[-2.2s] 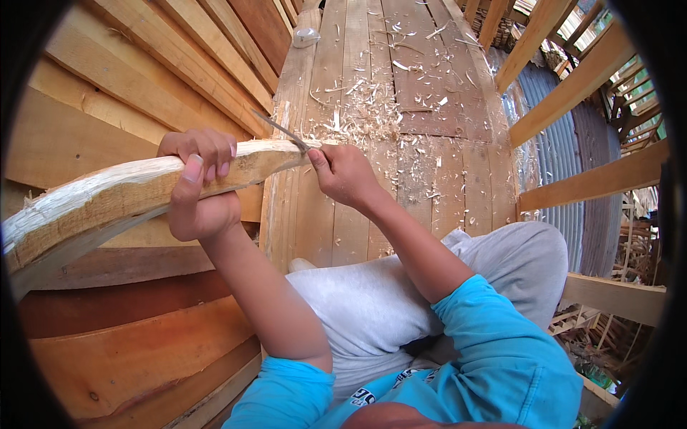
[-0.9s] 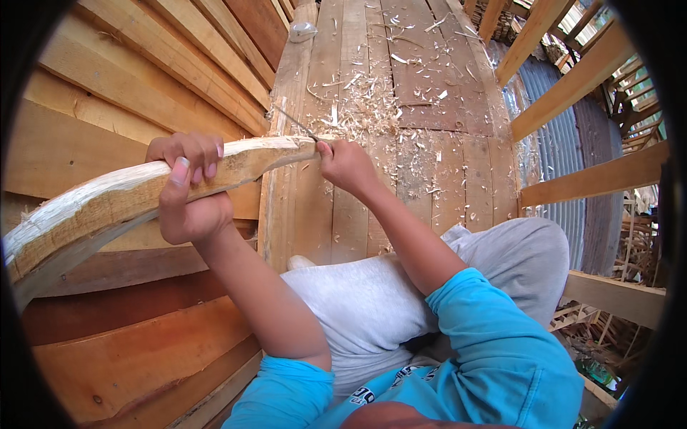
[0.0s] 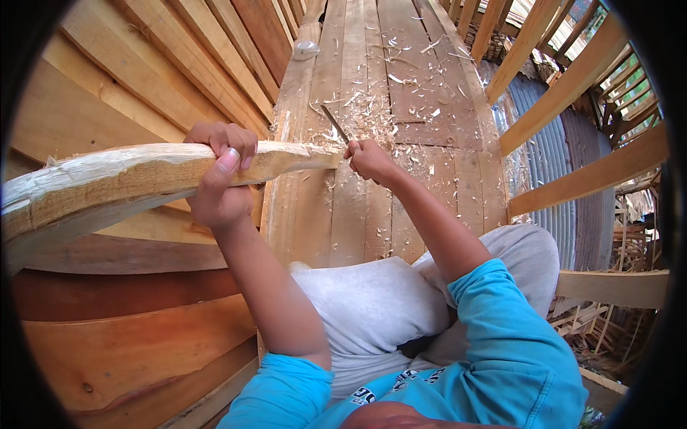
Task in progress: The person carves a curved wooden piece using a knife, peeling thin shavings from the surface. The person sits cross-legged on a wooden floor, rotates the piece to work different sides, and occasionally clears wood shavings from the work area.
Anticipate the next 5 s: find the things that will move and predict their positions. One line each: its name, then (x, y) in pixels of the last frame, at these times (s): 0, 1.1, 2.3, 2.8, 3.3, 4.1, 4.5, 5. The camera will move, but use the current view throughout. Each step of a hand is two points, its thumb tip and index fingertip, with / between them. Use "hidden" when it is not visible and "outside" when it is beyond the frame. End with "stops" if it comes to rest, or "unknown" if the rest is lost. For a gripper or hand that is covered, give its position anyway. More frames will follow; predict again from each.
long carved wooden piece: (177, 169) (165, 180) (185, 169) (182, 173) (187, 168) (176, 169) (179, 179) (178, 186)
knife with dark handle: (343, 136) (326, 124) (310, 146) (319, 145) (320, 138) (328, 139) (324, 141) (358, 116)
left hand: (227, 160)/(219, 155) (206, 164)/(200, 161) (246, 156)/(234, 143) (241, 161)/(228, 145) (241, 160)/(227, 153) (227, 165)/(218, 159) (233, 182)/(223, 168) (233, 189)/(223, 177)
right hand: (350, 143)/(347, 160) (332, 125)/(349, 150) (330, 146)/(330, 168) (337, 144)/(338, 163) (340, 140)/(344, 154) (330, 132)/(337, 153) (330, 146)/(344, 166) (354, 111)/(373, 136)

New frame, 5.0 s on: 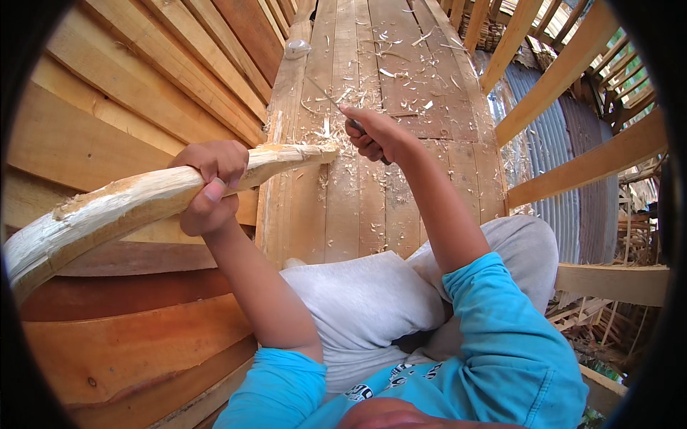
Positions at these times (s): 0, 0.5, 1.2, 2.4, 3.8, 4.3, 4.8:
long carved wooden piece: (172, 191) (180, 157) outside (278, 53) (247, 152) stops
knife with dark handle: (343, 113) (433, 126) (444, 146) stops
pile of wood shavings: (341, 120) (341, 120) (341, 120) (341, 120) (341, 120) (352, 136) (352, 129)
left hand: (216, 192)/(208, 182) (231, 160)/(225, 152) outside (275, 89)/(265, 89) unknown
right hand: (341, 109)/(361, 132) (444, 140)/(447, 147) (425, 180)/(431, 167) (451, 172)/(459, 168) (388, 175)/(421, 162) (374, 177)/(401, 169) (336, 184)/(361, 169)

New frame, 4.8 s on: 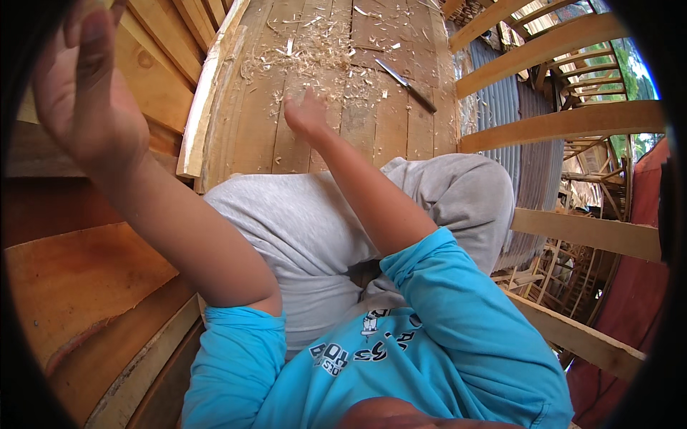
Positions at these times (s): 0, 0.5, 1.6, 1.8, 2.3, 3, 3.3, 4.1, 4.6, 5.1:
pile of wood shavings: (317, 51) (311, 57) (313, 57) (310, 51) (313, 55) (314, 53) (302, 54) (305, 54) (302, 53) (308, 51)
right hand: (291, 102)/(318, 92) (331, 143)/(306, 129) (341, 167)/(313, 164) (328, 105)/(304, 86) (333, 130)/(307, 116) (317, 88)/(343, 68) (327, 134)/(312, 101) (347, 176)/(315, 168) (357, 131)/(328, 108) (357, 64)/(352, 39)

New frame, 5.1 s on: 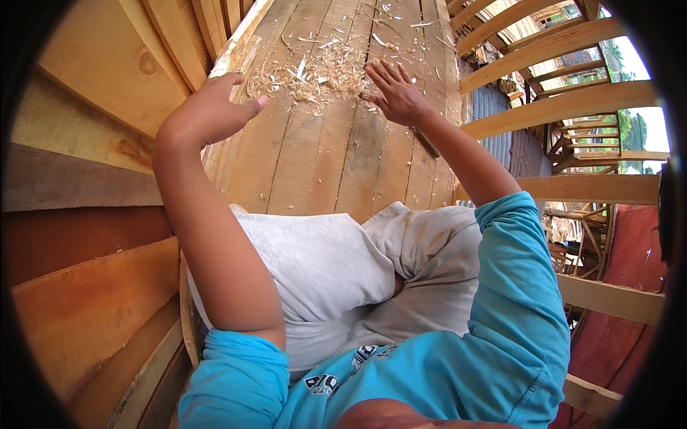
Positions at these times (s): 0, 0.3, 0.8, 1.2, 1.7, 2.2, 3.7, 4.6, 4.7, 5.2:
knife with dark handle: (423, 139) (413, 127) (428, 110) (424, 98) (435, 114) (373, 102) (403, 111) (415, 82) (395, 77) (399, 56)
left hand: (264, 102)/(235, 81) (265, 101)/(238, 81) (277, 103)/(252, 80) (315, 116)/(291, 89) (310, 114)/(286, 88) (300, 115)/(276, 91) (297, 108)/(272, 84) (323, 125)/(301, 99) (324, 128)/(302, 102) (332, 128)/(313, 99)
right hand: (370, 99)/(370, 70) (409, 154)/(427, 132) (430, 134)/(438, 124) (404, 115)/(407, 114) (416, 131)/(424, 125) (362, 121)/(370, 113) (389, 134)/(396, 130) (412, 104)/(411, 101) (398, 101)/(396, 97) (408, 74)/(405, 75)

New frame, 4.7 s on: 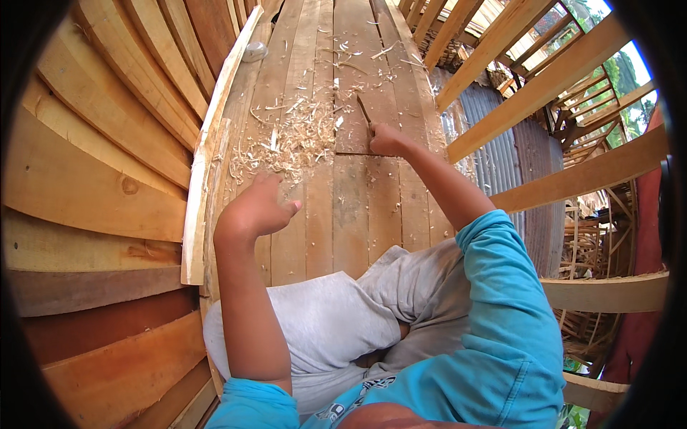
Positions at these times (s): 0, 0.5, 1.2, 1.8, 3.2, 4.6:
knife with dark handle: (368, 120) (369, 96) (345, 85) (352, 115) (334, 177) (300, 186)
pile of wood shavings: (295, 139) (295, 139) (303, 131) (299, 139) (282, 143) (270, 145)
left hand: (297, 203)/(276, 179) (306, 199)/(286, 173) (307, 199)/(286, 177) (283, 189)/(260, 167) (238, 184)/(217, 164) (232, 186)/(211, 169)
right hand: (380, 141)/(378, 137) (384, 110)/(382, 111) (363, 94)/(350, 88) (360, 138)/(358, 135) (314, 206)/(324, 196) (302, 207)/(306, 203)

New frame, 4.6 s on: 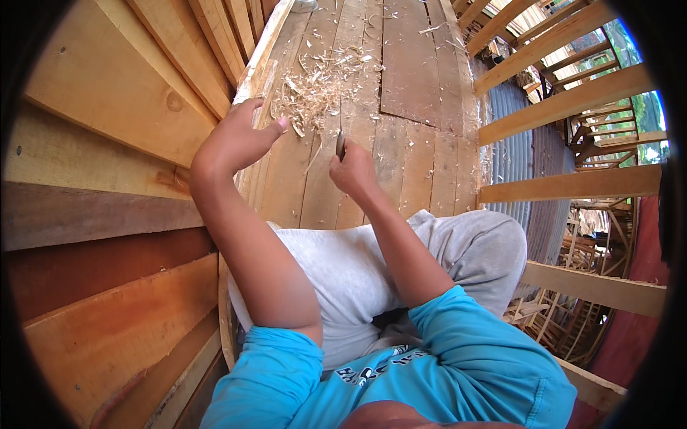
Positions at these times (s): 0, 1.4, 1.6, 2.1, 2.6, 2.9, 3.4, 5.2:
knife with dark handle: (340, 136) (301, 138) (324, 110) (328, 105) (358, 112) (414, 96) (463, 122) (421, 147)
left hand: (285, 120)/(257, 103) (269, 117)/(243, 97) (270, 117)/(243, 97) (275, 116)/(246, 92) (274, 118)/(249, 97) (276, 119)/(249, 99) (280, 120)/(255, 102) (250, 6)/outside
right hand: (339, 157)/(343, 154) (324, 140)/(314, 134) (348, 109)/(342, 105) (354, 103)/(350, 99) (388, 117)/(376, 108) (436, 115)/(434, 105) (449, 131)/(452, 134) (417, 161)/(414, 170)

